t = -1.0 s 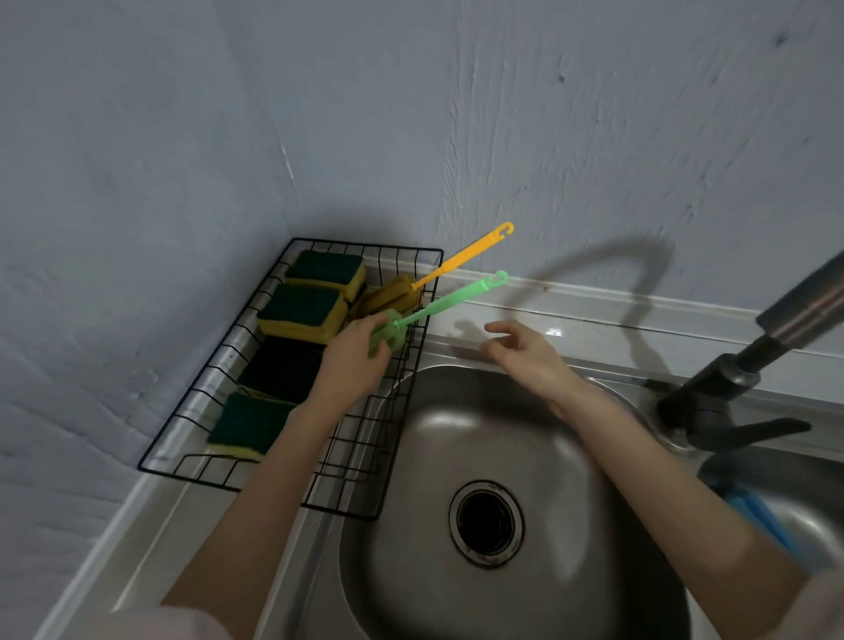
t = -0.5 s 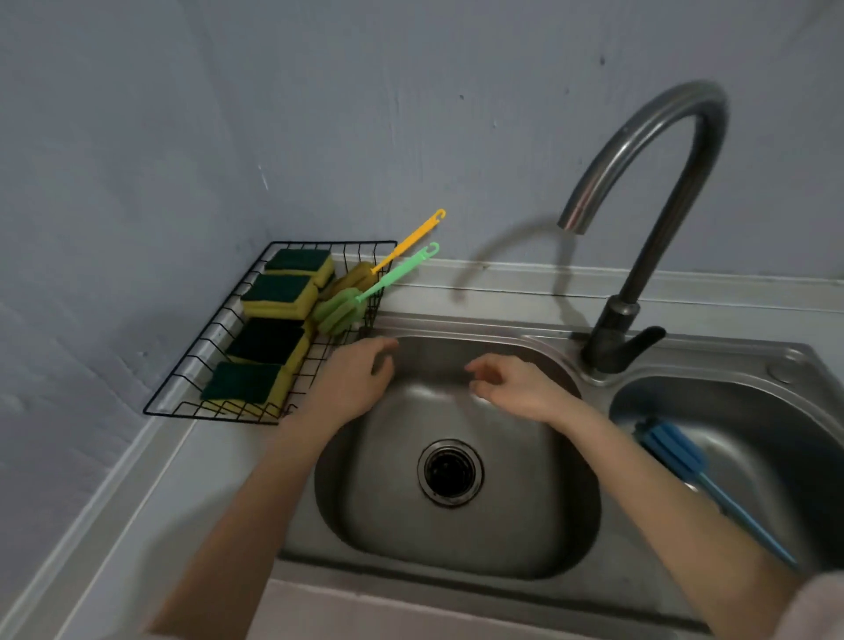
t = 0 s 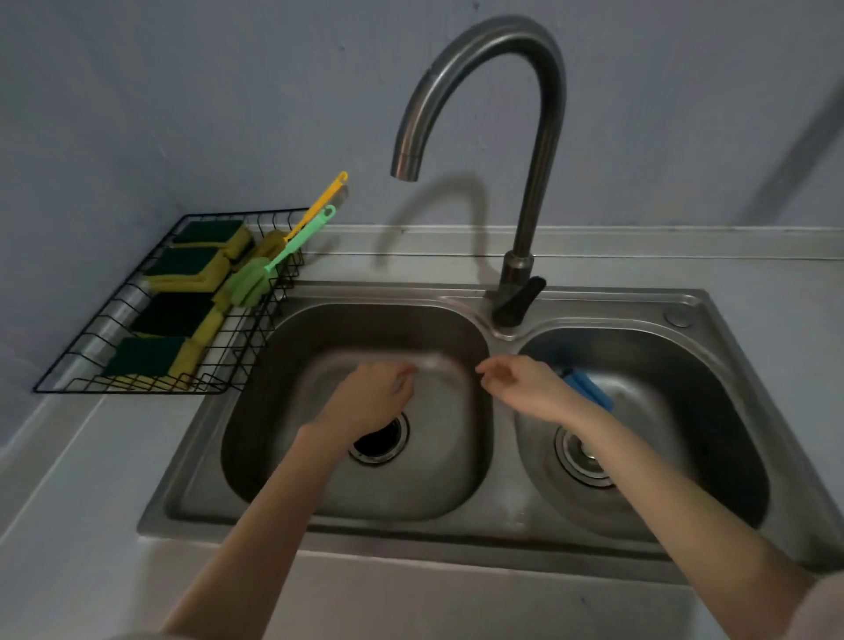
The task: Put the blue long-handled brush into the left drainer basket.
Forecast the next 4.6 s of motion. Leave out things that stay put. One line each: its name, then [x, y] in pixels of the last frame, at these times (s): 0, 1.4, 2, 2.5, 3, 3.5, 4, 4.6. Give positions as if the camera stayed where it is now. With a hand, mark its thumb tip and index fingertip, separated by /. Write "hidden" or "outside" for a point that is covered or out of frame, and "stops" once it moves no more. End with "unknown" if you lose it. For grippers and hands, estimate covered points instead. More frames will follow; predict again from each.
blue long-handled sponge brush: [589, 392] [618, 421] [631, 388] [511, 350] [363, 338] [268, 301] [270, 267] [281, 278]
left hand: [417, 377]/[419, 373] [600, 426]/[596, 388] [587, 397]/[573, 352] [470, 383]/[457, 346] [309, 374]/[297, 333] [215, 339]/[202, 308] [228, 312]/[225, 279] [244, 318]/[239, 289]
right hand: [488, 377]/[477, 365] [628, 436]/[619, 431] [642, 371]/[625, 372] [535, 334]/[525, 336] [412, 287]/[395, 300] [318, 253]/[299, 263] [297, 224]/[284, 227] [298, 246]/[295, 247]

